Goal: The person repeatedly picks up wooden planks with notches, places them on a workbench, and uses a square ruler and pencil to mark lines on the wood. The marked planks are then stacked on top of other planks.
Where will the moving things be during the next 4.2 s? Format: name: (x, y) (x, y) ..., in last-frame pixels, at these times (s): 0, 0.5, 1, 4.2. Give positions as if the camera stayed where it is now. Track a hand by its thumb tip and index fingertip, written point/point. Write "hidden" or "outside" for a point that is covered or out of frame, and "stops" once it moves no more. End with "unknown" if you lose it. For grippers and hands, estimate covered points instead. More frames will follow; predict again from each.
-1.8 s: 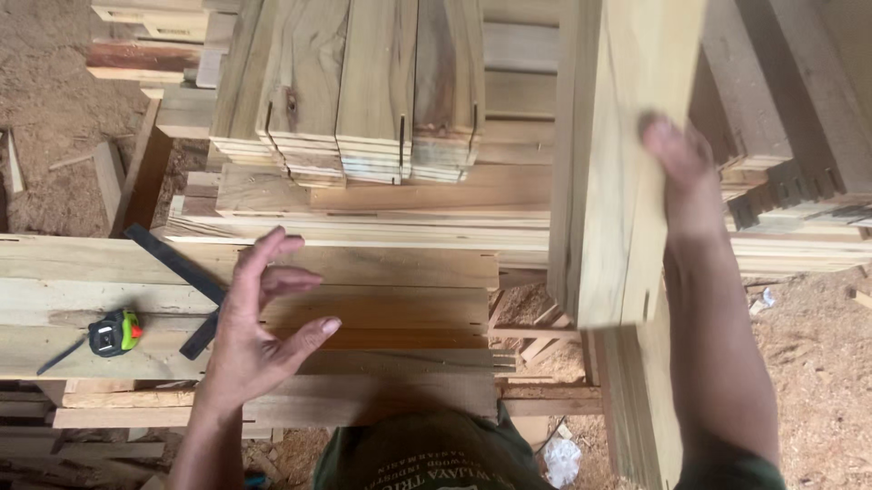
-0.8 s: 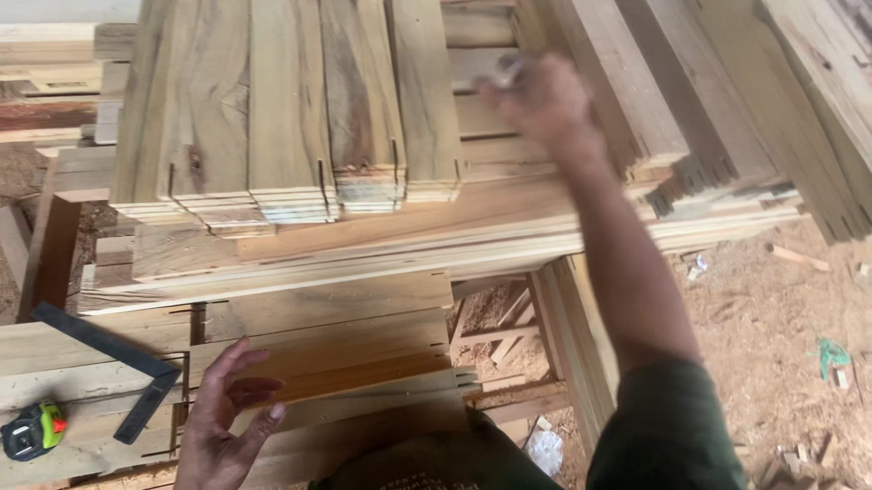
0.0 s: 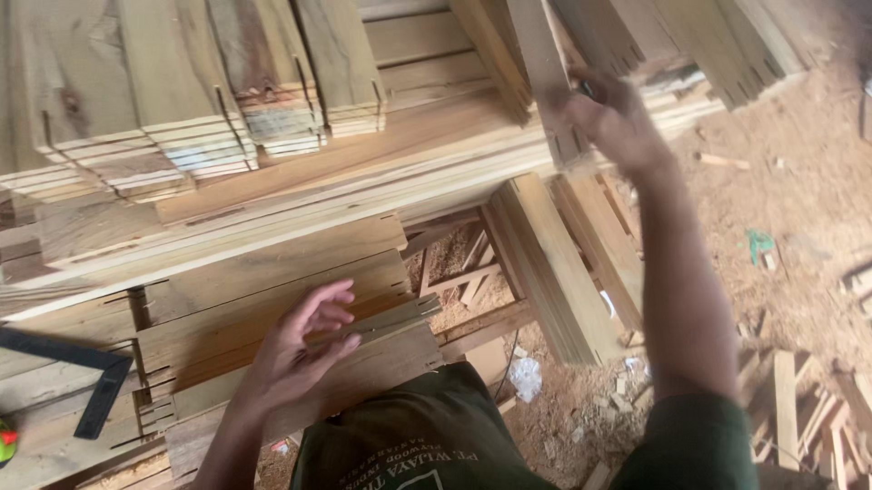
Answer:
pinkish notched planks: (548, 61) (423, 223) (327, 302) (290, 340)
left hand: (358, 338)/(353, 286) (445, 262)/(430, 185) (301, 345)/(322, 279) (358, 405)/(355, 385)
right hand: (548, 103)/(565, 75) (397, 346)/(416, 269) (444, 308)/(462, 283) (469, 288)/(467, 288)

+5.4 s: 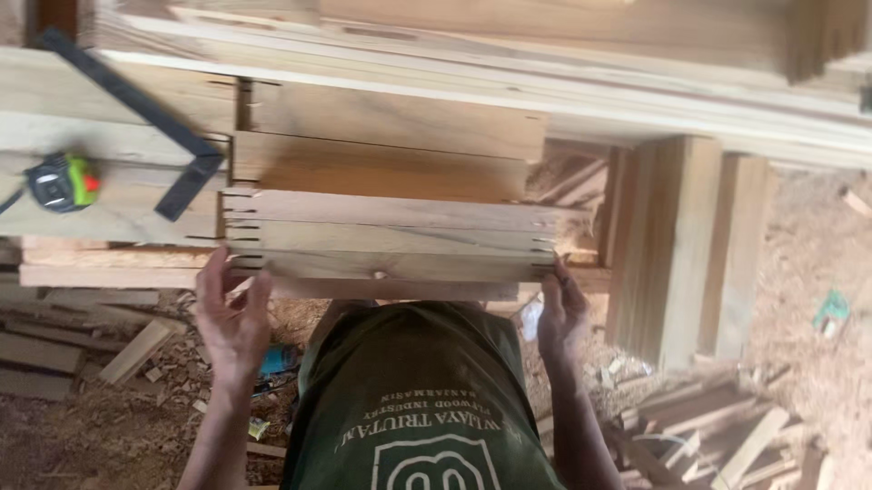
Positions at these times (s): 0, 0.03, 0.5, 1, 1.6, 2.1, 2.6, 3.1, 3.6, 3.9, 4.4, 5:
yellowish notched planks: (822, 34) (822, 34) (822, 34) (822, 34) outside (720, 168) (465, 138) (399, 182) (407, 180) (410, 175) (407, 181) (392, 183)
left hand: (263, 267)/(230, 239) (264, 267)/(231, 240) (256, 273)/(228, 248) (245, 268)/(194, 240) (330, 229)/(298, 183) (740, 157)/(695, 172) (418, 182)/(430, 133) (380, 203)/(375, 166) (256, 184)/(226, 147) (232, 193)/(224, 172) (229, 191)/(228, 175) (218, 192)/(228, 170)
right hand: (552, 277)/(555, 255) (553, 277)/(556, 255) (545, 278)/(549, 256) (751, 146)/(793, 135) (853, 105)/(835, 109) (704, 306)/(635, 247) (700, 226)/(677, 223) (561, 161)/(536, 171) (546, 137)/(540, 138) (569, 133)/(562, 140) (552, 141)/(547, 138) (558, 132)/(547, 135)

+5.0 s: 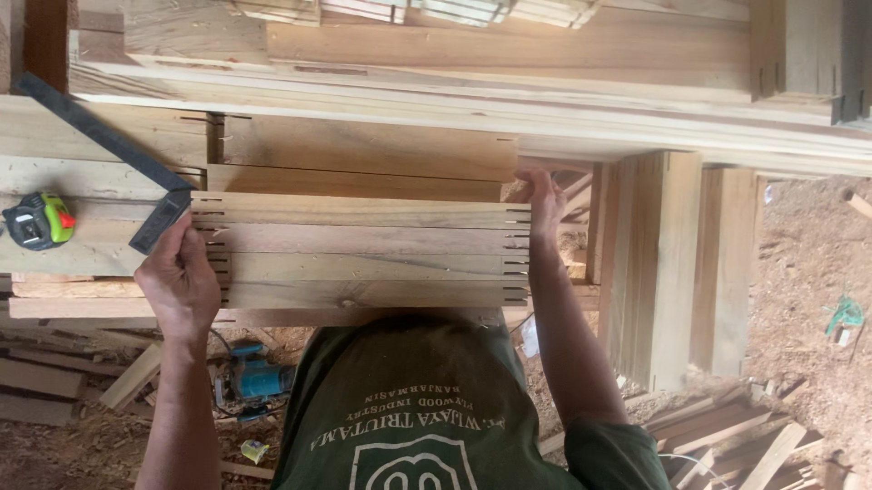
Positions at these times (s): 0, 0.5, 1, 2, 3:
tan notched planks: (793, 48) (793, 48) (814, 32) (618, 190) (377, 320)
left hand: (185, 227)/(195, 205) (185, 223)/(193, 207) (187, 222)/(194, 206) (623, 229)/(604, 199) (293, 337)/(265, 312)
right hand: (529, 153)/(519, 156) (531, 156)/(523, 168) (773, 51)/(857, 26) (601, 332)/(555, 305) (538, 320)/(514, 315)

